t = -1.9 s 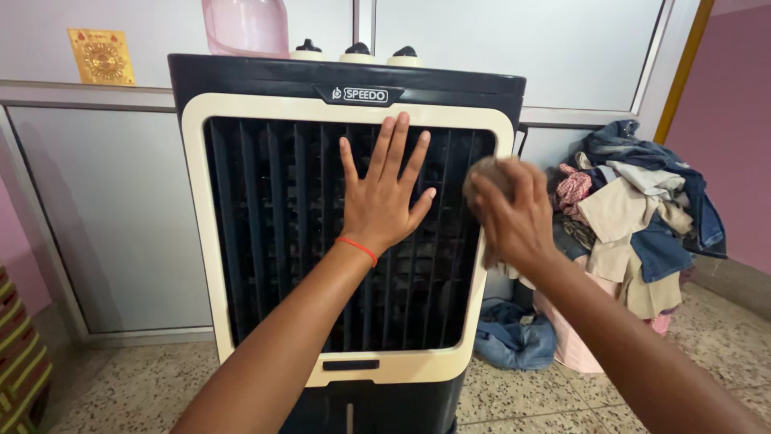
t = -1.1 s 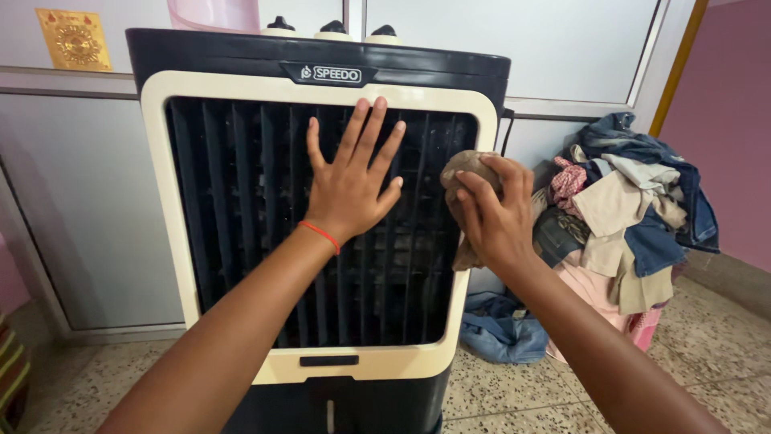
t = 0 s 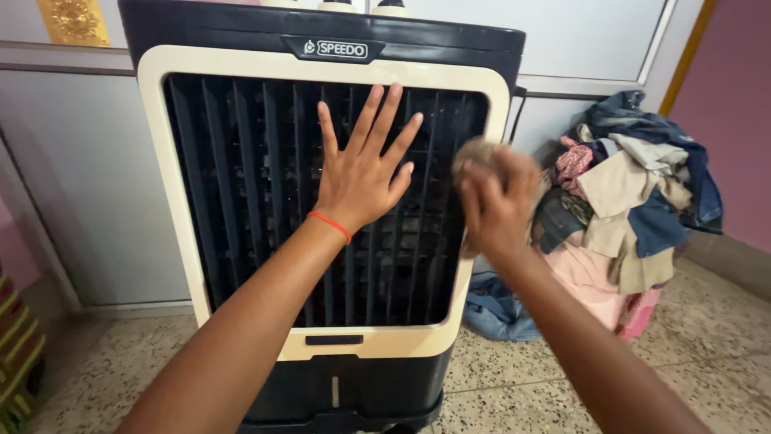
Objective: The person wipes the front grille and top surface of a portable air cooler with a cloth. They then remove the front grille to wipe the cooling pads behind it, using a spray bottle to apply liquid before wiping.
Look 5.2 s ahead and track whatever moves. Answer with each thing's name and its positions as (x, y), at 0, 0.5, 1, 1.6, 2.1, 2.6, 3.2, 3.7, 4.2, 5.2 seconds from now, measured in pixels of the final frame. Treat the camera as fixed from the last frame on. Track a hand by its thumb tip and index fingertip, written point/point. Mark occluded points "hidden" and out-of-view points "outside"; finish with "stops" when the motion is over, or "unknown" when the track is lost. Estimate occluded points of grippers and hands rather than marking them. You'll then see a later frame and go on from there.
brownish-grey cleaning cloth: (479, 176) (493, 114) (474, 216) (470, 221) (482, 137) (461, 229) (461, 219) (472, 154) (452, 269) (456, 244)
left hand: (410, 165)/(419, 116) (411, 169)/(420, 120) (411, 179)/(420, 126) (406, 184)/(416, 133) (404, 189)/(412, 142) (401, 206)/(407, 159) (400, 207)/(407, 163) (400, 208)/(408, 165) (402, 220)/(408, 177) (400, 225)/(407, 184)
right hand: (466, 183)/(470, 167) (480, 113)/(487, 95) (460, 222)/(462, 210) (454, 228)/(452, 215) (470, 139)/(470, 123) (451, 236)/(447, 221) (453, 228)/(457, 210) (469, 162)/(469, 135) (451, 288)/(440, 263) (452, 262)/(445, 236)

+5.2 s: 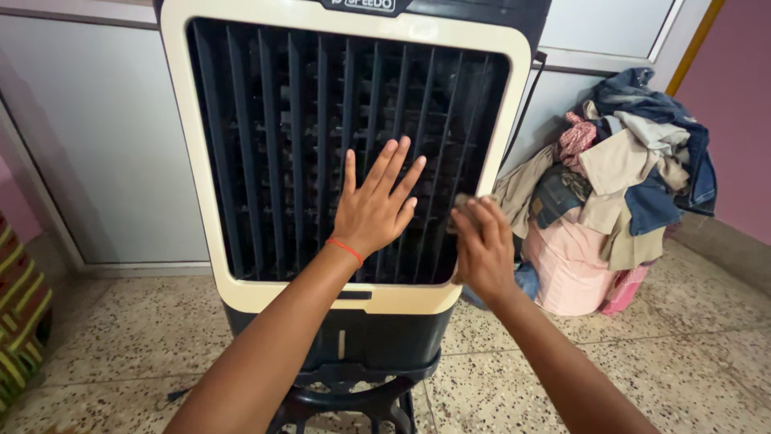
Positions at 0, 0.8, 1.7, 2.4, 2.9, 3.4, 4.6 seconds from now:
brownish-grey cleaning cloth: (467, 217) (467, 213) (461, 181) (442, 216) (443, 209) (453, 167) (451, 197)
left hand: (414, 198)/(422, 157) (413, 197)/(422, 157) (414, 197)/(422, 158) (413, 198)/(420, 158) (413, 200)/(420, 159) (414, 199)/(421, 159) (402, 208)/(402, 155)
right hand: (463, 234)/(457, 209) (466, 227)/(459, 208) (465, 193)/(465, 168) (441, 224)/(434, 201) (437, 226)/(431, 205) (453, 185)/(445, 157) (451, 213)/(441, 189)

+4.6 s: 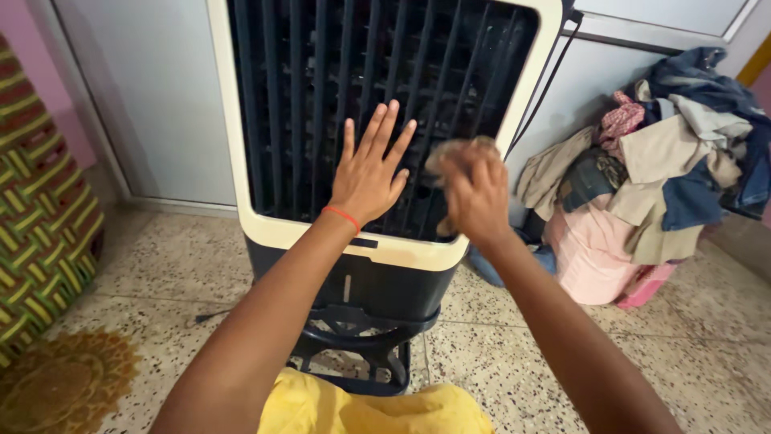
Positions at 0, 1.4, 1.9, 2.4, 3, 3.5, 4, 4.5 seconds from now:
brownish-grey cleaning cloth: (454, 166) (437, 143) (457, 77) (457, 80) (452, 79) (427, 145) (420, 118) (409, 63)
left hand: (406, 172)/(412, 119) (392, 148)/(394, 97) (389, 141)/(388, 88) (391, 133)/(390, 78) (386, 120)/(378, 60) (376, 108)/(365, 45) (373, 103)/(365, 38) (359, 94)/(358, 32)
right hand: (452, 182)/(445, 157) (429, 157)/(425, 132) (448, 89)/(447, 58) (447, 99)/(446, 69) (447, 99)/(440, 67) (417, 162)/(408, 138) (413, 145)/(400, 114) (405, 78)/(390, 45)

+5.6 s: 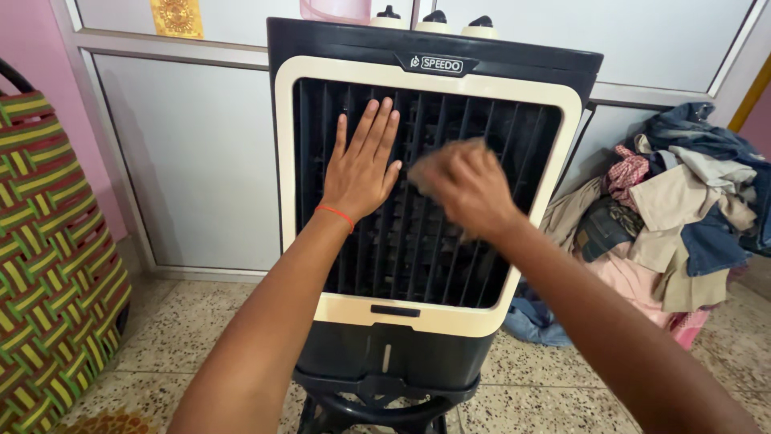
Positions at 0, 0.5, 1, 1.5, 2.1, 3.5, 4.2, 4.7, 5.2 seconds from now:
brownish-grey cleaning cloth: (441, 172) (440, 187) (436, 183) (378, 147) (376, 138) (381, 133) (383, 129) (380, 154) (382, 130)
left hand: (400, 162)/(394, 111) (401, 164)/(395, 114) (414, 169)/(392, 121) (395, 151)/(399, 103) (395, 146)/(418, 107) (397, 135)/(420, 100) (399, 133)/(420, 95) (397, 158)/(418, 127) (398, 134)/(421, 99)
right hand: (434, 182)/(424, 165) (437, 202)/(423, 181) (443, 179)/(433, 154) (432, 168)/(442, 127) (420, 166)/(448, 116) (450, 158)/(460, 118) (446, 162)/(463, 119) stops

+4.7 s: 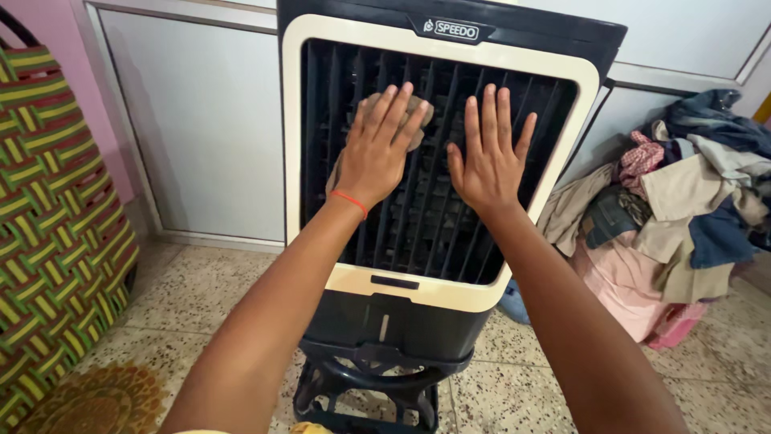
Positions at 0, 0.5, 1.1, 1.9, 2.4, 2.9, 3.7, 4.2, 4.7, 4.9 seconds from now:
brownish-grey cleaning cloth: (384, 130) (387, 105) (390, 100) (386, 119) (392, 93) (385, 117) stops
left hand: (402, 135)/(424, 103) (403, 110)/(429, 73) (404, 106)/(433, 67) (403, 127)/(430, 94) (409, 98)/(437, 63) (404, 122)/(431, 93) (427, 151)/(430, 98) (422, 145)/(431, 100) (417, 145)/(428, 101) (415, 145)/(426, 101)
right hand: (452, 142)/(473, 96) (452, 143)/(472, 99) (452, 147)/(474, 102) (446, 155)/(466, 108) (448, 158)/(469, 112) (449, 158)/(468, 114) stops

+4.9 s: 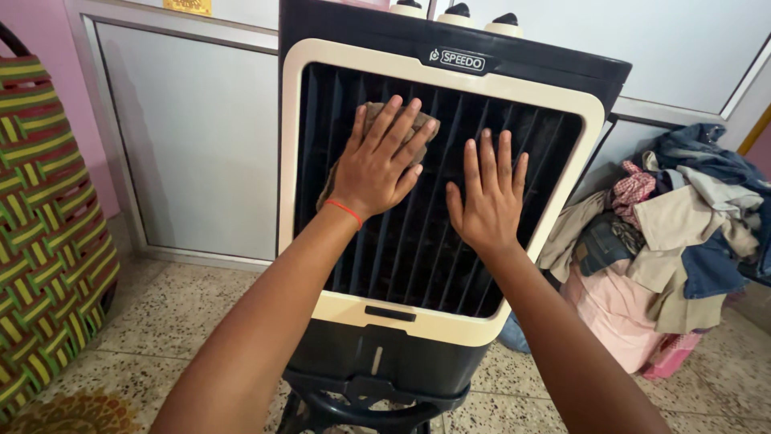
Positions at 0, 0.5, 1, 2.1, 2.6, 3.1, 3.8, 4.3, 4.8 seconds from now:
brownish-grey cleaning cloth: (388, 140) (386, 142) (388, 143) (386, 155) (394, 127) (397, 128) (397, 123) stops
left hand: (420, 165)/(433, 122) (418, 167)/(435, 124) (406, 152)/(436, 124) (407, 166)/(434, 138) (412, 134)/(444, 104) (411, 142)/(445, 115) (412, 136)/(442, 105) stops

